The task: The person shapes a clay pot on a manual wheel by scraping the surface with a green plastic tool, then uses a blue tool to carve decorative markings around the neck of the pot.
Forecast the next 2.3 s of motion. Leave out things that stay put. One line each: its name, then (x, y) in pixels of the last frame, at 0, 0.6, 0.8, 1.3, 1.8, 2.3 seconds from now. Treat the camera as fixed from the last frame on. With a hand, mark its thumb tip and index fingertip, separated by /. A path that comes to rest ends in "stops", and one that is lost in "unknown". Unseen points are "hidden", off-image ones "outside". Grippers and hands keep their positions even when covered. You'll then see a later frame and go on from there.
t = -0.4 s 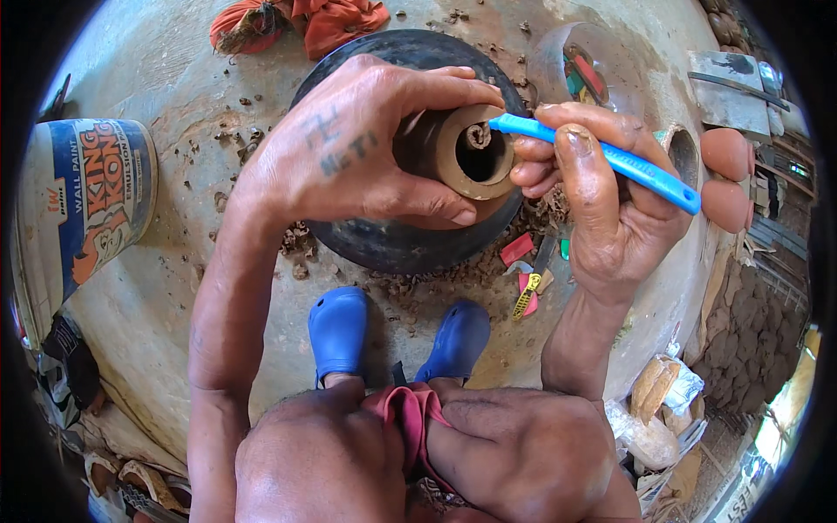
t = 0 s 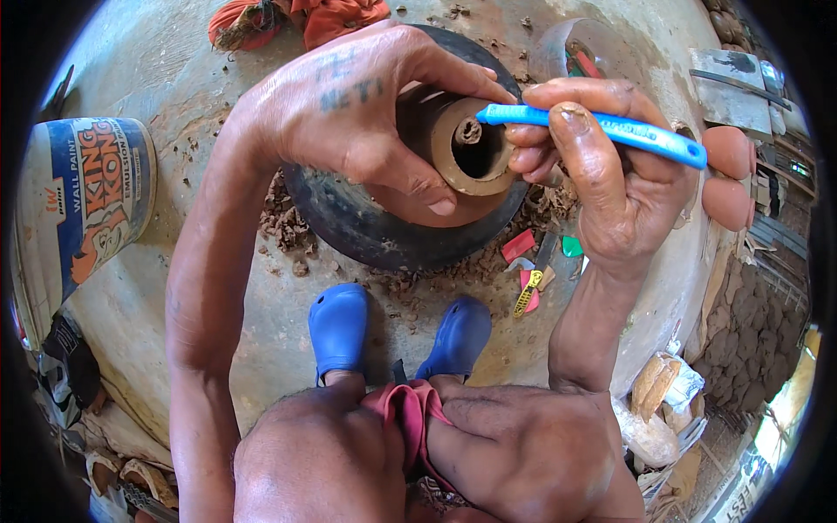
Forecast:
blue toothbrush-handle carving tool: (595, 126) (604, 109) (608, 140) (627, 156) (596, 125) (579, 97)
clay pot with handle and spout: (447, 157) (457, 155) (457, 155) (457, 155) (437, 148) (433, 145)
round black pottery wheel: (405, 150) (425, 159) (425, 159) (425, 159) (404, 148) (399, 146)
small curled clay shaving: (468, 131) (465, 148) (453, 144) hidden hidden hidden
left hand: (434, 207)/(499, 103) (464, 196)/(533, 86) (428, 192)/(494, 110) (256, 78)/(244, 62) (466, 230)/(376, 112) (468, 224)/(423, 103)
right hand: (567, 104)/(533, 80) (593, 107)/(548, 97) (614, 136)/(564, 105) (627, 134)/(594, 112) (583, 100)/(554, 86) (564, 70)/(527, 69)

